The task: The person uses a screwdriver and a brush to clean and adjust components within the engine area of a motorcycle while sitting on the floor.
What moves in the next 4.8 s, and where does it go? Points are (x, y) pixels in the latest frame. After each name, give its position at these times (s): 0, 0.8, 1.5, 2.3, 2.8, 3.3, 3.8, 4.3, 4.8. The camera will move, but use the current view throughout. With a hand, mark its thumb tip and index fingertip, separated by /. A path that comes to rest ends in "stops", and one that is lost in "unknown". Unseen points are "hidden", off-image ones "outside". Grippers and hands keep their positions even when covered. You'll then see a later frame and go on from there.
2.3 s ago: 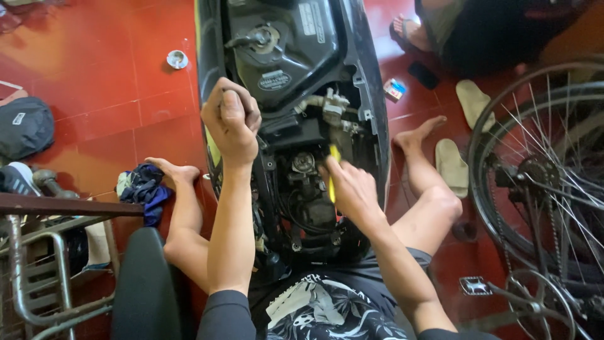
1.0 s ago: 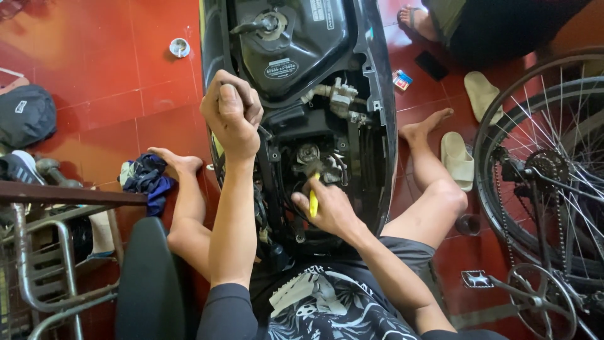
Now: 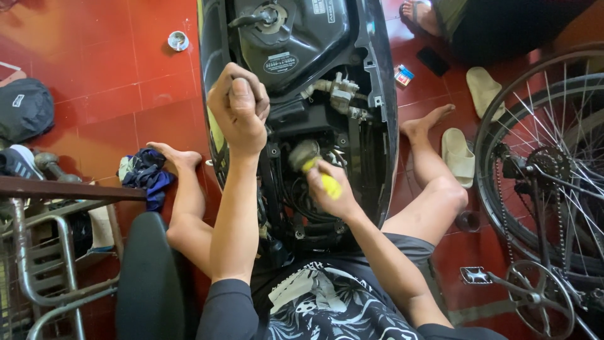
yellow-handled brush: (319, 174) (306, 161) (330, 159) (301, 180) (291, 195) (327, 192) (330, 189) (331, 193) (312, 173)
left hand: (238, 79)/(262, 99) (227, 86)/(251, 103) (244, 86)/(263, 102) (271, 85)/(281, 100) (242, 88)/(261, 103) (239, 90)/(259, 104) (230, 89)/(254, 104) (223, 93)/(248, 105) (229, 92)/(252, 105)
right hand: (311, 169)/(313, 188) (316, 154)/(310, 174) (321, 145)/(318, 169) (290, 169)/(290, 169) (284, 187)/(286, 187) (317, 182)/(318, 191) (323, 181)/(323, 174) (323, 184)/(318, 182) (297, 164)/(300, 164)

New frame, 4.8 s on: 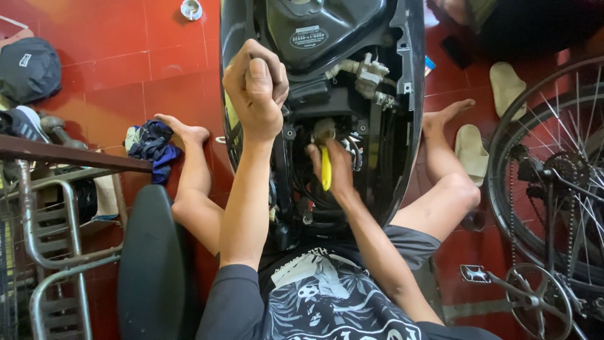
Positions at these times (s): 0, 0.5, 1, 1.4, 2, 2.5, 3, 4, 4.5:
yellow-handled brush: (326, 159) (340, 172) (345, 165) (345, 174) (343, 176) (343, 175) (346, 170) (343, 144) (348, 154)
left hand: (259, 63)/(278, 81) (257, 64)/(279, 80) (267, 62)/(286, 79) (265, 67)/(285, 83) (270, 65)/(288, 82) (267, 64)/(286, 81) (247, 70)/(273, 85) (277, 79)/(289, 96) (300, 77)/(303, 93)
right hand: (312, 149)/(314, 148) (337, 153)/(328, 161) (339, 146)/(333, 154) (339, 158)/(332, 163) (336, 161)/(331, 167) (334, 160)/(331, 169) (334, 153)/(333, 163) (325, 133)/(327, 144) (330, 141)/(344, 140)

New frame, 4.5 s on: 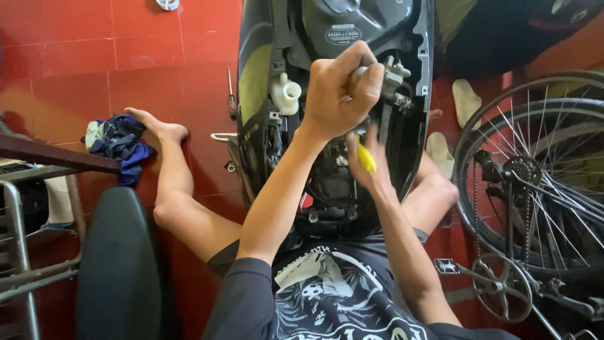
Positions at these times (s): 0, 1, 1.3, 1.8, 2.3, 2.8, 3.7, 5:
yellow-handled brush: (363, 154) (344, 188) (349, 164) (358, 164) (344, 176) (352, 164) (330, 181) (341, 183)
left hand: (379, 68)/(370, 86) (376, 58)/(368, 76) (357, 55)/(355, 74) (345, 55)/(345, 75) (330, 58)/(337, 76) (327, 59)/(334, 78) (342, 62)/(346, 80) (337, 58)/(344, 74)
right hand: (347, 140)/(358, 140) (350, 184)/(342, 167) (348, 164)/(350, 152) (346, 156)/(355, 160) (337, 173)/(341, 171) (341, 164)/(345, 163) (323, 178)/(324, 169) (324, 181)/(329, 180)

